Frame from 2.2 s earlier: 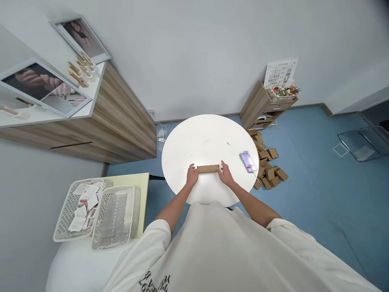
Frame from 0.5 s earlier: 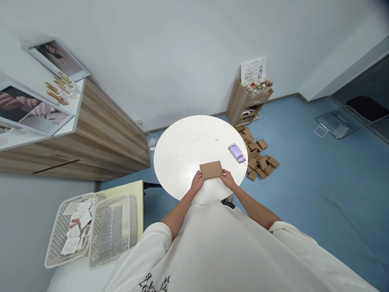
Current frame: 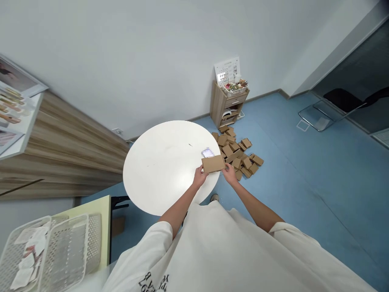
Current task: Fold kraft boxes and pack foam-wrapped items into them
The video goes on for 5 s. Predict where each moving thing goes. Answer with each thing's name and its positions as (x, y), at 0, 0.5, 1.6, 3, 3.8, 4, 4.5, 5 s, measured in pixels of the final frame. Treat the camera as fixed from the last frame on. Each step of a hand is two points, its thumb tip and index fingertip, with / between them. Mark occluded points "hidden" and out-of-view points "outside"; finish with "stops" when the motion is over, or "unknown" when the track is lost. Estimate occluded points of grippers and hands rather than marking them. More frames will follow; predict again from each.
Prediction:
folded kraft box: (213, 164) (242, 141) hidden hidden hidden hidden hidden hidden
left hand: (208, 173)/(205, 164) (235, 156)/(232, 146) (204, 170)/(202, 163) (145, 219)/(143, 211) (72, 274)/(72, 262) (54, 290)/(54, 276) outside/(59, 276) (48, 287)/(48, 273)
right hand: (222, 168)/(223, 164) (246, 157)/(250, 151) (217, 165)/(215, 163) (159, 203)/(158, 200) (93, 248)/(94, 243) (76, 264)/(75, 259) (70, 275)/(73, 270) (59, 271)/(66, 265)

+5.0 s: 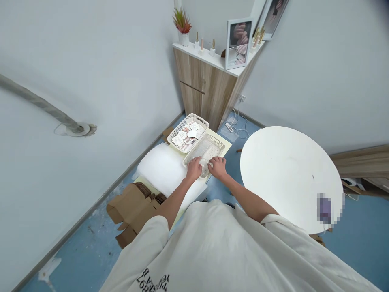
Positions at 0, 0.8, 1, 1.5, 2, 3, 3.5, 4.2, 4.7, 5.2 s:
small clear plastic case: (205, 165) (265, 178) (275, 185) (279, 190) (282, 189) (281, 188) (280, 188) (278, 189) (280, 186) (280, 186)
left hand: (200, 165)/(203, 158) (263, 180)/(264, 176) (274, 188)/(275, 184) (280, 194)/(280, 188) (286, 191)/(286, 185) (287, 187)/(284, 185) (283, 190)/(281, 185) (280, 196)/(279, 189) (278, 192)/(277, 185) (267, 175)/(267, 170)
right hand: (209, 164)/(209, 163) (279, 183)/(277, 180) (289, 191)/(285, 187) (289, 197)/(289, 192) (295, 196)/(292, 192) (294, 195)/(288, 192) (293, 196)/(289, 191) (290, 199)/(287, 195) (295, 198)/(291, 193) (281, 180)/(276, 174)

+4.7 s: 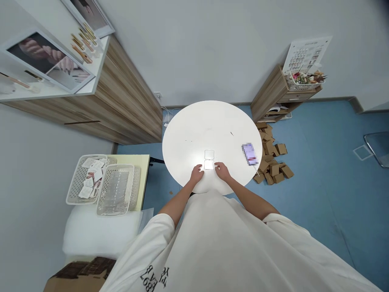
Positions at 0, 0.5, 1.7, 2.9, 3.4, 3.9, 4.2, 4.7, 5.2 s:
card of dark press-on nails: hidden hidden hidden (99, 159) (167, 154) (209, 162) stops
left hand: (203, 172)/(202, 165) (178, 168)/(178, 163) (88, 173)/(87, 169) (100, 156)/(107, 155) (167, 153)/(169, 153) (202, 163)/(201, 160) (205, 166)/(204, 163) (204, 157)/(203, 154) (205, 155)/(202, 149)
right hand: (217, 167)/(214, 164) (190, 164)/(186, 162) (102, 175)/(99, 175) (115, 156)/(117, 155) (177, 153)/(176, 150) (215, 162)/(214, 161) (214, 165)/(212, 164) (217, 159)/(216, 155) (215, 149)/(213, 148)

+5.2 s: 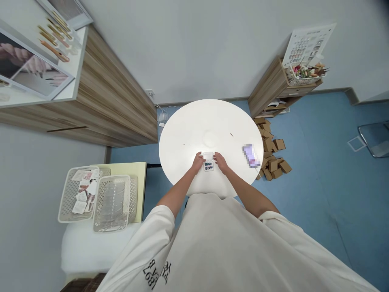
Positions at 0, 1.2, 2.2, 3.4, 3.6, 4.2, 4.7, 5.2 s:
small clear plastic case: (208, 164) (207, 162) (201, 160) stops
card of dark press-on nails: (208, 166) (208, 163) (201, 160) stops
white foam sheet: hidden hidden hidden hidden hidden (93, 259) (91, 261) (95, 268)
left hand: (205, 160)/(202, 153) (204, 182)/(208, 174) (202, 178)/(202, 171) (136, 250)/(139, 240) (121, 263)/(122, 252) (131, 263)/(127, 255) (126, 266)/(127, 258) (127, 271)/(130, 266)
right hand: (216, 154)/(214, 152) (215, 177)/(211, 166) (208, 174)/(204, 162) (150, 237)/(146, 230) (141, 249)/(137, 242) (142, 249)/(141, 243) (139, 251)/(138, 247) (131, 249)/(136, 243)

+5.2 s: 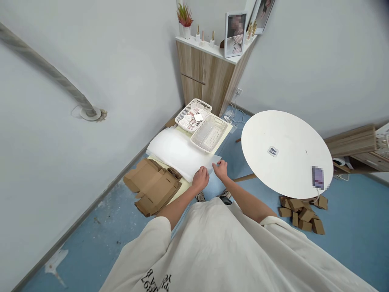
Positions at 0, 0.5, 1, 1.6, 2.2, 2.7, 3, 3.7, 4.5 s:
small clear plastic case: (273, 152) (273, 152) (273, 152) (273, 152) (273, 152) (273, 152) (273, 152) (274, 151) (265, 148)
card of dark press-on nails: (273, 152) (273, 152) (273, 152) (273, 152) (273, 152) (273, 152) (273, 152) (274, 151) (265, 148)
white foam sheet: (188, 158) (210, 165) (237, 163) (264, 153) (277, 148) (276, 151) (280, 152) (289, 154) (289, 154)
left hand: (207, 174)/(208, 174) (222, 176)/(223, 173) (244, 166)/(245, 162) (264, 162)/(262, 159) (267, 161)/(266, 154) (262, 160)/(264, 158) (271, 164)/(273, 162) (272, 152)/(275, 150) (266, 150)/(269, 147)
right hand: (214, 164)/(217, 164) (243, 166)/(241, 160) (271, 160)/(269, 155) (297, 151)/(294, 147) (292, 160)/(290, 156) (272, 164)/(268, 160) (280, 169)/(277, 165) (289, 175)/(286, 168) (291, 177)/(287, 171)

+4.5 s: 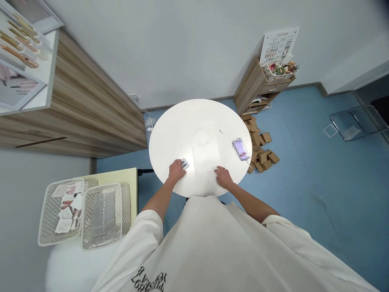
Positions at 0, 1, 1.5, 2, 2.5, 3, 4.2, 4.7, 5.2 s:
small clear plastic case: (184, 164) (209, 169) (209, 168) (209, 168) (209, 168) (209, 169) (212, 170) (208, 173) (207, 166)
card of dark press-on nails: (184, 164) (210, 169) (209, 168) (209, 168) (209, 168) (209, 169) hidden hidden hidden
left hand: (183, 171)/(183, 164) (211, 177)/(209, 170) (202, 175)/(204, 174) (205, 178)/(206, 172) (205, 176)/(205, 172) (199, 177)/(202, 175) (205, 177)/(210, 170) (207, 178)/(207, 173) (203, 173)/(206, 163)
right hand: (219, 178)/(215, 172) (219, 177)/(217, 177) (216, 176)/(217, 172) (217, 173)/(217, 174) (218, 174)/(217, 174) (219, 173)/(218, 173) (218, 172)/(214, 167) (213, 175)/(209, 173) (209, 165)/(208, 164)

